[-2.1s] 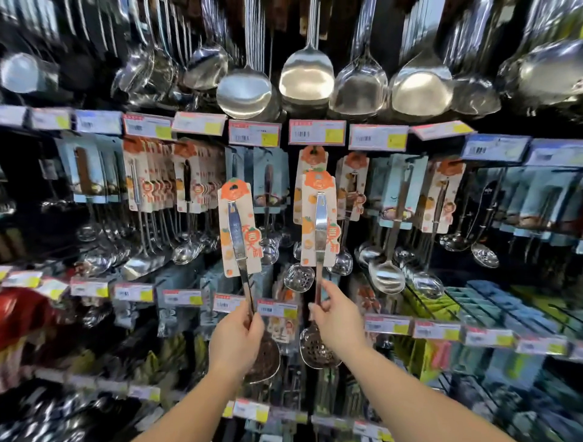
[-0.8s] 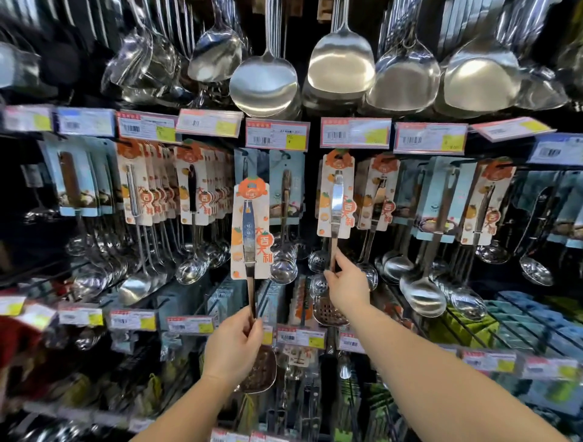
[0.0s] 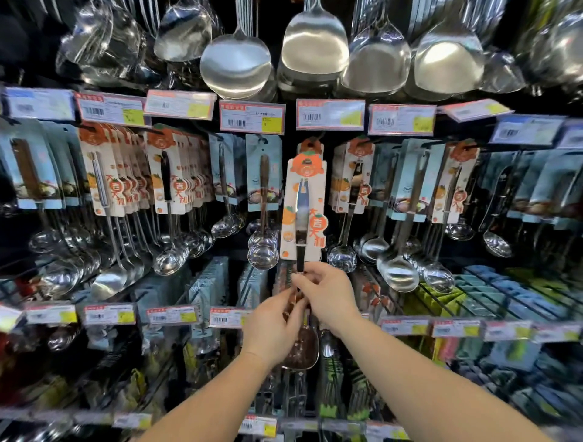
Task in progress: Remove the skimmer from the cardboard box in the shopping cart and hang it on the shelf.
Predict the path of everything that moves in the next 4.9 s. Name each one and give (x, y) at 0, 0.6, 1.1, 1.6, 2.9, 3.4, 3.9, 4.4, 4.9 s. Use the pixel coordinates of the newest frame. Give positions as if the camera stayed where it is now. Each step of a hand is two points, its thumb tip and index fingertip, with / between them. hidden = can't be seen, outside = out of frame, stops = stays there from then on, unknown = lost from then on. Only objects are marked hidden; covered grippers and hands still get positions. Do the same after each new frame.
steel skimmer with orange-print card: (301, 258) (314, 232) (318, 222) (306, 205) stops
left hand: (300, 297)/(301, 286) (280, 270)/(267, 249) (280, 276)/(268, 254) (392, 318)/(382, 292) outside outside outside outside outside
right hand: (293, 275)/(292, 275) (307, 245)/(303, 245) (307, 241)/(308, 239) (425, 319)/(438, 302) outside outside outside outside outside

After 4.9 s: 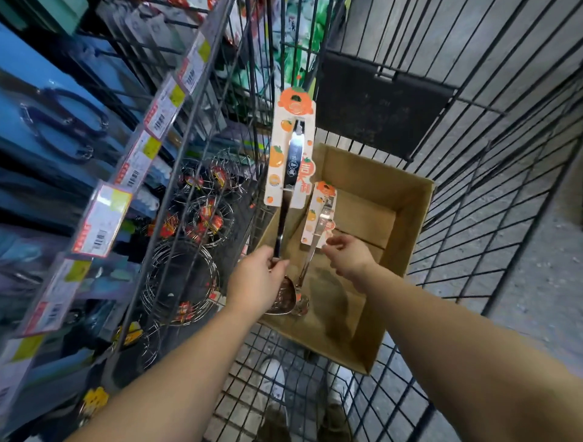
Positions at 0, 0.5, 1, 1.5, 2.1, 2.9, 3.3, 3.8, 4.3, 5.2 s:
steel skimmer with orange-print card: (285, 202) (256, 213) (247, 201) hidden hidden hidden hidden hidden hidden hidden
steel skimmer with orange-print card: (312, 248) (312, 249) (346, 229) hidden hidden hidden hidden hidden hidden hidden
left hand: (286, 258)/(274, 269) (258, 265)/(247, 252) (240, 291)/(224, 281) unknown
right hand: (320, 243)/(324, 243) (304, 262)/(302, 263) (326, 275)/(325, 263) unknown

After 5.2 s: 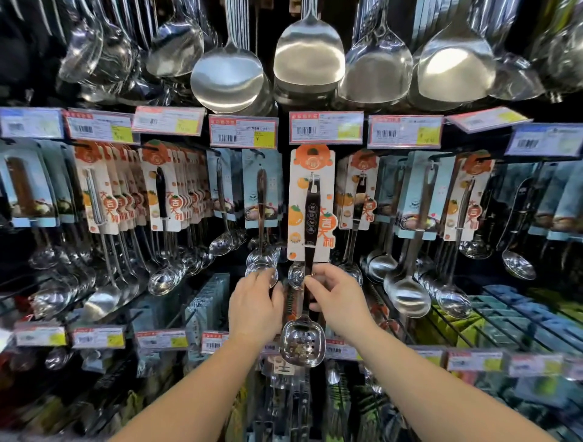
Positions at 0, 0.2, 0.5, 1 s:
left hand: (278, 280)/(272, 266) (286, 275)/(275, 258) (291, 280)/(282, 265) (285, 290)/(276, 279)
right hand: (306, 276)/(304, 271) (307, 271)/(305, 265) (311, 269)/(309, 258) (314, 265)/(312, 255)

